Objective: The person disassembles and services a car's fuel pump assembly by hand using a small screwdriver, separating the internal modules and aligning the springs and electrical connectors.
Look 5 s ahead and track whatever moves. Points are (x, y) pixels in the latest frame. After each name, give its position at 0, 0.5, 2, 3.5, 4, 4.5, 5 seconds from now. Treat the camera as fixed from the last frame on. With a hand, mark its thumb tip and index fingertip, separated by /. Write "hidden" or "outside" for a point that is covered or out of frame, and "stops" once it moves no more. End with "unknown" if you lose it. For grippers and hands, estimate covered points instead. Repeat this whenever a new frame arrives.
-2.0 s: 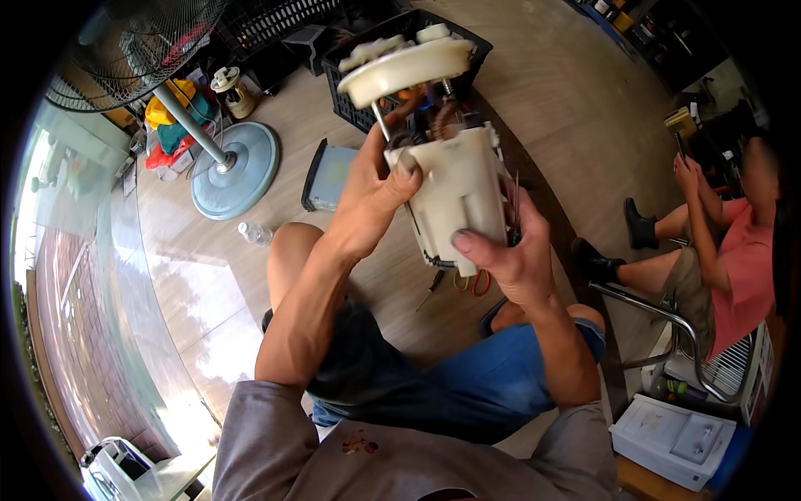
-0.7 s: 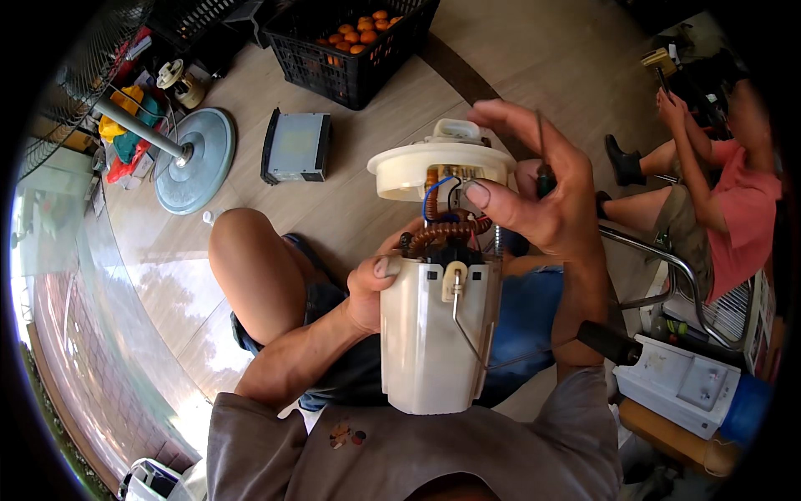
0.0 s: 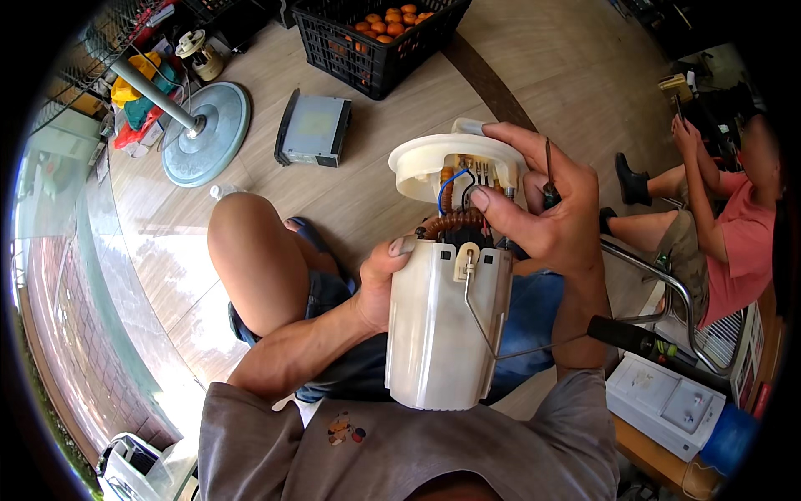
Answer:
white plastic fuel pump assembly: (453, 266) (467, 261) (463, 258) (465, 257) (471, 256) (473, 256) (465, 250)
small black-handled screwdriver: (551, 182) (568, 183) (556, 181) (539, 166) (533, 164) (540, 158) (520, 146)
left hand: (391, 236)/(464, 232) (415, 239)/(477, 220) (400, 228)/(468, 234) (404, 221)/(466, 237) (425, 228)/(470, 225) (448, 210)/(487, 224) (440, 199)/(487, 217)
right hand: (486, 195)/(489, 133) (498, 190)/(508, 139) (493, 185)/(502, 135) (490, 172)/(507, 134) (487, 170)/(500, 135) (494, 167)/(498, 140) (480, 165)/(480, 137)

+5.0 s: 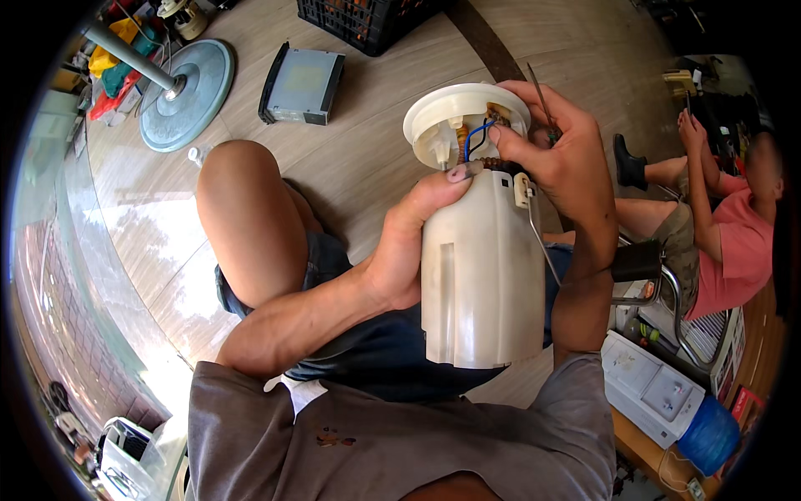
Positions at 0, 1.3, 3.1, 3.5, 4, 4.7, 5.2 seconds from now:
white plastic fuel pump assembly: (479, 223) (481, 230) (477, 214) (463, 200) (457, 197) (445, 205) (446, 218)
small black-handled screwdriver: (547, 115) (606, 122) (588, 192) (590, 176) (591, 150) (605, 162) (610, 134)
left hand: (458, 164)/(505, 188) (452, 186)/(489, 195) (474, 236)/(471, 146) (472, 247)/(454, 145) (467, 234)/(450, 130) (394, 206)/(447, 139) (403, 211)/(452, 166)
right hand: (502, 130)/(501, 99) (564, 101)/(553, 79) (551, 173)/(556, 135) (542, 161)/(549, 137) (529, 156)/(542, 120) (519, 154)/(542, 112) (594, 148)/(591, 139)

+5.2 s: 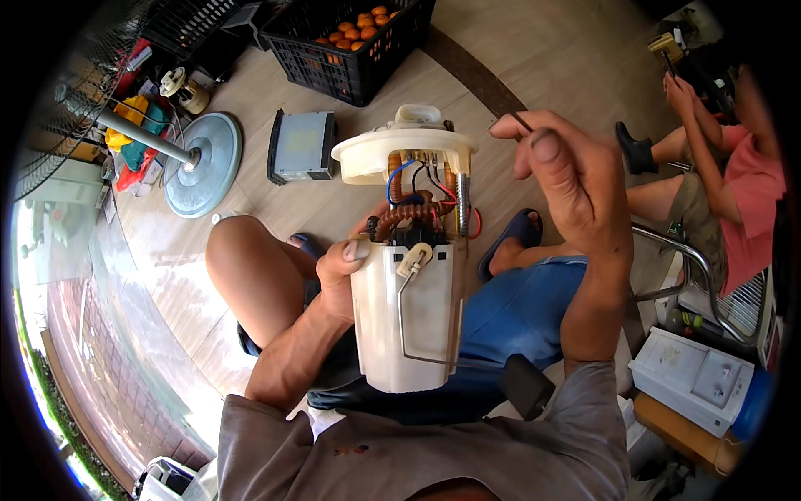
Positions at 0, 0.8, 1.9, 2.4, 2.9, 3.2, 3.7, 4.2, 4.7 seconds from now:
white plastic fuel pump assembly: (408, 250) (399, 266) (401, 264) (402, 265) (405, 271) (401, 271) (401, 278) (401, 270) (399, 271)
small black-handled screwdriver: (528, 129) (466, 181) (464, 184) (466, 188) (476, 198) (478, 201) (482, 210) (475, 200) (472, 202)
left hand: (354, 251)/(418, 201) (364, 264)/(410, 211) (369, 263)/(406, 205) (372, 267)/(409, 210) (375, 277)/(414, 214) (371, 280)/(413, 217) (368, 281)/(415, 223) (368, 271)/(414, 216) (367, 269)/(407, 215)
right hand: (508, 150)/(516, 141) (490, 190)/(487, 178) (502, 199)/(495, 181) (500, 204)/(496, 186) (506, 211)/(505, 198) (512, 218)/(512, 203) (504, 213)/(510, 210) (508, 219)/(511, 204) (515, 224)/(512, 206)

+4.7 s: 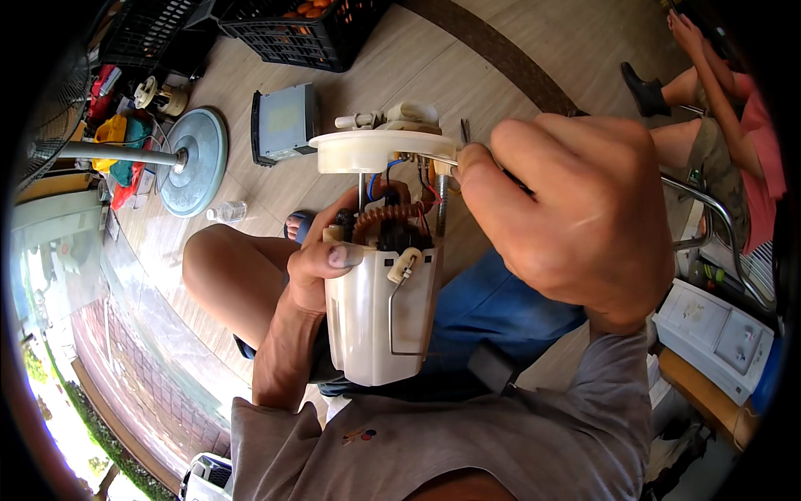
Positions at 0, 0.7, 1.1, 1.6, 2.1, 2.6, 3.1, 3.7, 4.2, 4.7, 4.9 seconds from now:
white plastic fuel pump assembly: (383, 249) (385, 255) (383, 267) (379, 253) (372, 249) (375, 248) (374, 255) (369, 262) (371, 276) (370, 252) (373, 250)
small black-handled screwdriver: (451, 162) (453, 168) (457, 200) (485, 181) (471, 157) (460, 159) (455, 167) (449, 179) (444, 216) (471, 163) (471, 164)
left hand: (338, 256)/(390, 182) (337, 261)/(391, 189) (336, 283)/(383, 197) (331, 259)/(394, 185) (318, 255)/(390, 185) (321, 254)/(387, 183) (320, 264)/(384, 190) (316, 273)/(376, 197) (312, 288)/(382, 197) (312, 257)/(390, 184) (318, 256)/(394, 180)
right hand: (510, 184)/(502, 161) (510, 204)/(530, 192) (500, 202)/(538, 196) (519, 189)/(527, 181) (516, 172)/(525, 160) (498, 187)/(508, 166) (501, 197)/(519, 187) (479, 204)/(512, 200) (488, 228)/(518, 219) (508, 181)/(528, 174) (503, 189)/(521, 177)

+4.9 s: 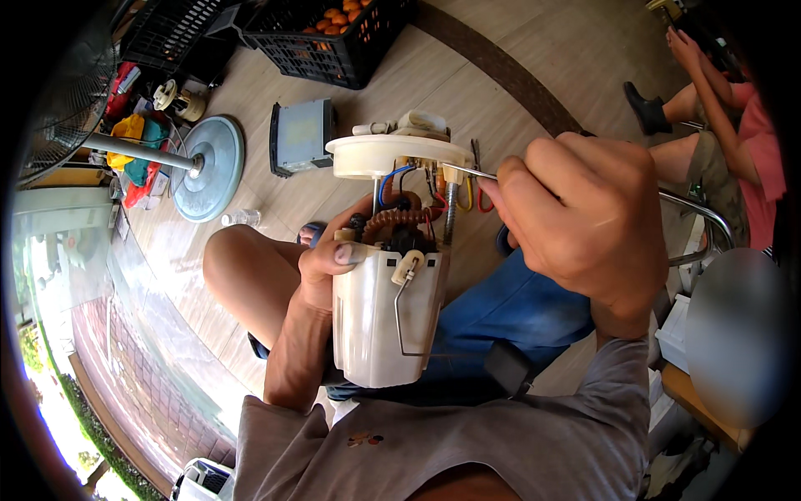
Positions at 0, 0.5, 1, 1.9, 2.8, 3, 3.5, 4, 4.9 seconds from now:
white plastic fuel pump assembly: (393, 253) (388, 253) (388, 268) (387, 288) (356, 309) (344, 311) (339, 286) (314, 255) (337, 236)
small black-handled screwdriver: (486, 174) (474, 171) (477, 191) (471, 218) (420, 285) (465, 284) (372, 246) (388, 201) (393, 158)
left hand: (346, 253)/(412, 191) (339, 255)/(407, 193) (344, 269)/(407, 205) (346, 290)/(407, 228) (305, 321)/(387, 236) (277, 323)/(377, 241) (269, 300)/(367, 219) (250, 273)/(334, 184) (273, 250)/(345, 166)
right hand: (513, 197)/(529, 185) (508, 193)/(515, 175) (517, 207)/(530, 199) (527, 252)/(542, 252) (505, 323)/(521, 342) (536, 312)/(576, 335) (441, 283)/(442, 261) (346, 206)/(331, 187) (345, 182)/(347, 169)

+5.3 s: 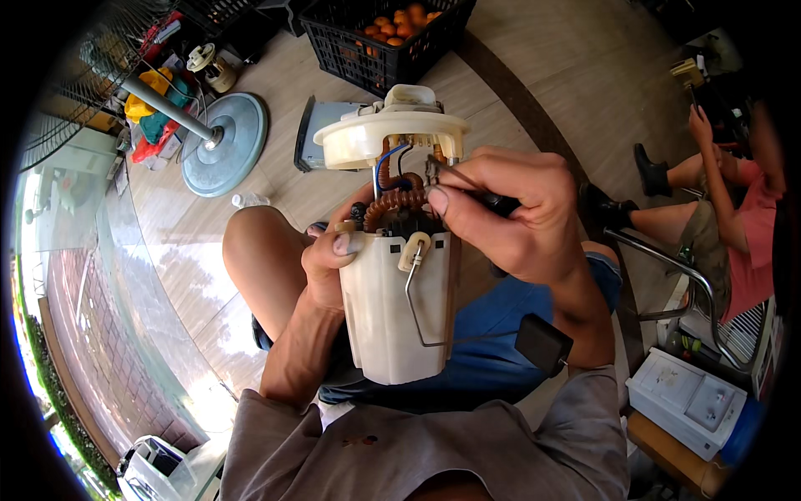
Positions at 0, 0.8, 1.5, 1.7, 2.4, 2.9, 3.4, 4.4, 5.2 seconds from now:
white plastic fuel pump assembly: (396, 238) (392, 237) (403, 235) (409, 236) (411, 239) (412, 243) (419, 233) (408, 237) (427, 243)
small black-handled screwdriver: (482, 190) (517, 155) (522, 154) (525, 154) (536, 165) (554, 158) (531, 198) (533, 175) (555, 114)
left hand: (345, 240)/(405, 179) (329, 225)/(410, 196) (310, 219)/(408, 188) (313, 236)/(415, 185) (354, 253)/(419, 187) (365, 278)/(419, 179) (396, 290)/(412, 181) (367, 271)/(407, 173) (381, 246)/(431, 181)
right hand: (443, 190)/(444, 188) (465, 170)/(455, 175) (469, 162)/(464, 163) (474, 162)/(468, 163) (485, 178)/(481, 175) (510, 160)/(503, 160) (483, 207)/(489, 193) (484, 177)/(492, 185) (559, 128)/(549, 114)

